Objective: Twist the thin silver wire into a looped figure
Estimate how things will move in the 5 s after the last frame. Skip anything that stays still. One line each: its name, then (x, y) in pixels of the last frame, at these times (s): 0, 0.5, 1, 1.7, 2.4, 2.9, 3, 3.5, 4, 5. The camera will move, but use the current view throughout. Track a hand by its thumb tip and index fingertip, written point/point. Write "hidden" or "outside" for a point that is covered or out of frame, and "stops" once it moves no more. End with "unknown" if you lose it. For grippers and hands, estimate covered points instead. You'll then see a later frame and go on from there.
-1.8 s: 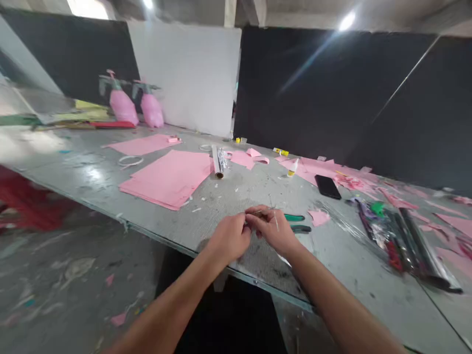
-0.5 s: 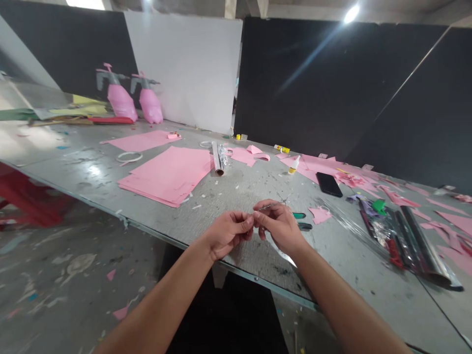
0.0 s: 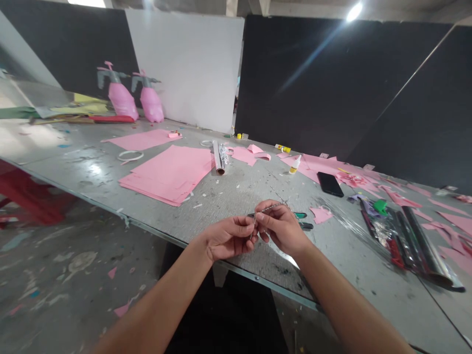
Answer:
left hand: (257, 229)/(254, 228) (258, 223)/(258, 222) (253, 220)/(258, 221) (256, 218)/(257, 226) (260, 227)/(250, 234) (258, 221)/(252, 230) (257, 221)/(252, 230) (258, 217)/(251, 226) (249, 226)/(243, 228) (255, 213)/(254, 219)
right hand: (257, 214)/(257, 212) (256, 210)/(256, 209) (260, 205)/(257, 207) (259, 212)/(256, 211) (259, 212)/(254, 213) (255, 214)/(254, 213) (255, 215)/(253, 213) (259, 211)/(251, 213) (252, 213)/(247, 220) (254, 204)/(253, 204)

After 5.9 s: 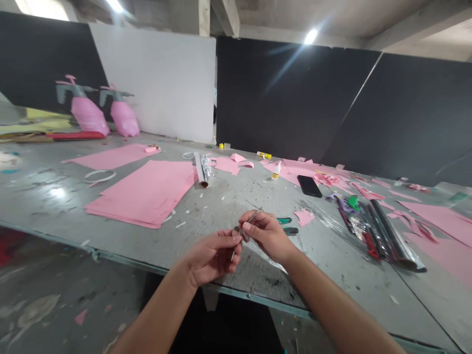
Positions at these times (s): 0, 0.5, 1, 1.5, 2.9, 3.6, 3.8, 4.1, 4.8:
thin silver wire figure with foil wrap: (240, 230) (241, 224) (235, 227) (234, 224) (259, 181) (269, 132) (267, 134) stops
left hand: (242, 238)/(238, 241) (243, 231)/(240, 239) (240, 233)/(239, 247) (235, 237)/(242, 237) (270, 178)/(262, 185) (272, 124)/(270, 135) (272, 128)/(270, 141) (273, 131)/(271, 144) (277, 133)/(270, 146)
right hand: (243, 226)/(243, 225) (246, 220)/(243, 216) (237, 226)/(239, 230) (237, 226)/(235, 224) (266, 190)/(263, 196) (277, 136)/(271, 137) (275, 142)/(270, 136) (275, 143)/(271, 139) (275, 145)/(274, 147)

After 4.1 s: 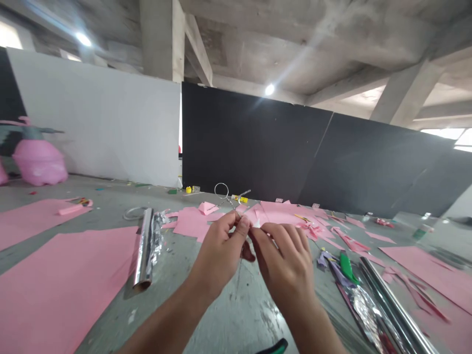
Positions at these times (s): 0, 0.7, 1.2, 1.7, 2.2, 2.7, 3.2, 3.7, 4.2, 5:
thin silver wire figure with foil wrap: (243, 218) (248, 222) (242, 218) (245, 218) (243, 221) (246, 219) (247, 222) (239, 218) (231, 214) (239, 219)
left hand: (252, 217)/(251, 232) (257, 220)/(250, 240) (252, 220)/(253, 237) (255, 220)/(265, 227) (254, 219)/(260, 225) (254, 221)/(260, 232) (253, 226)/(256, 237) (245, 215)/(252, 220) (233, 205)/(239, 211) (248, 220)/(248, 231)
right hand: (257, 236)/(250, 229) (256, 238)/(256, 241) (254, 233)/(251, 247) (252, 233)/(252, 244) (259, 229)/(254, 244) (257, 238)/(264, 255) (252, 242)/(256, 257) (246, 250)/(243, 245) (243, 252)/(244, 249) (246, 241)/(245, 239)

